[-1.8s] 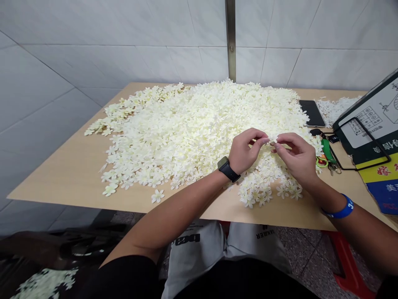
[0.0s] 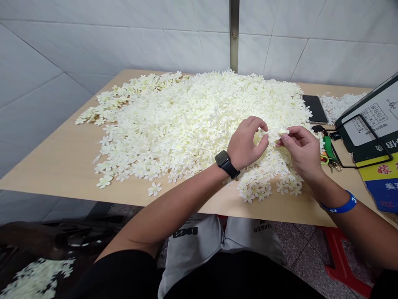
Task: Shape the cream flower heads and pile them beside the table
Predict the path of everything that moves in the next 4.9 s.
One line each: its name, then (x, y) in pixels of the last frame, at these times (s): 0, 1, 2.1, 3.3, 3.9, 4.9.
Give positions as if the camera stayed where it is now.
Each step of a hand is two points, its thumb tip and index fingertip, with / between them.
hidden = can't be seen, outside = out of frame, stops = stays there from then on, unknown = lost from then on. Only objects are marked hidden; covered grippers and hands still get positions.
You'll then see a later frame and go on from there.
cream fabric flower head: (280, 134) (276, 137) (288, 130) (287, 130) (287, 129) (279, 134)
left hand: (268, 133)/(267, 135) (270, 128)/(264, 137) (272, 130)/(269, 132) (266, 124)/(263, 130) (270, 130)/(264, 136) (272, 134)/(275, 132)
right hand: (279, 135)/(284, 135) (278, 139)/(280, 138) (290, 133)/(291, 131) (289, 130)/(290, 131) (289, 130)/(291, 131) (278, 138)/(281, 137)

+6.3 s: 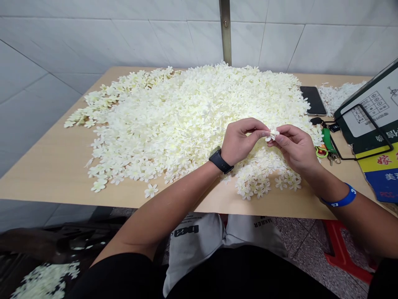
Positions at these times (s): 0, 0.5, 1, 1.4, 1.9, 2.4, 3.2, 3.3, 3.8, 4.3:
left hand: (272, 131)/(269, 136) (274, 131)/(270, 136) (275, 132)/(270, 136) (276, 134)/(270, 139) (264, 124)/(258, 129) (273, 133)/(272, 136) (277, 133)/(271, 138) (277, 133)/(271, 138) (277, 134)/(270, 139) (277, 136)/(269, 140)

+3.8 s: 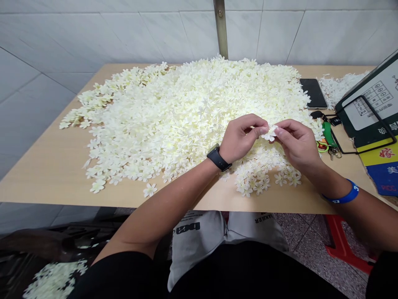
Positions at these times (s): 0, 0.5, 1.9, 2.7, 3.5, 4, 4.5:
cream fabric flower head: (271, 132) (271, 133) (274, 127) (276, 126) (272, 129) stops
left hand: (276, 128)/(268, 134) (275, 131)/(268, 135) (278, 131)/(276, 125) (263, 120)/(258, 118) (268, 126)/(271, 129) (269, 126)/(271, 129) (275, 126)/(269, 130)
right hand: (274, 130)/(273, 132) (274, 130)/(273, 132) (277, 130)/(278, 132) (280, 125)/(281, 129) (270, 133)/(273, 130) stops

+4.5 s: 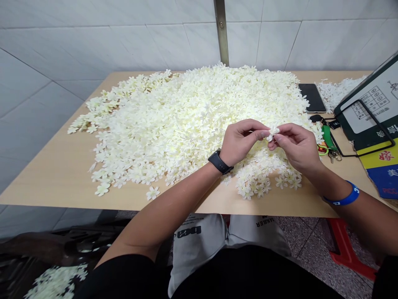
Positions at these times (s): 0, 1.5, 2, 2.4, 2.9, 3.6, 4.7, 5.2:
left hand: (274, 131)/(268, 134) (270, 130)/(270, 132) (265, 125)/(263, 123) (272, 131)/(270, 132) (262, 120)/(257, 130) (269, 132)/(270, 134) (274, 133)/(269, 131) (276, 134)/(270, 130)

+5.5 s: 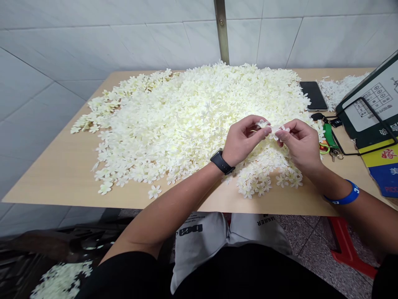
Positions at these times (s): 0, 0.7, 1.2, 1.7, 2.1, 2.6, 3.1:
left hand: (275, 130)/(268, 128) (275, 135)/(277, 125) (274, 136)/(272, 128) (271, 129)/(268, 130) (270, 125)/(264, 125) (271, 135)/(270, 131) (270, 134)/(272, 133)
right hand: (271, 130)/(284, 136) (272, 136)/(274, 136) (272, 133)/(272, 136) (272, 132)/(278, 136) (275, 127)/(283, 135) (269, 136)/(270, 136) (270, 133)/(276, 137)

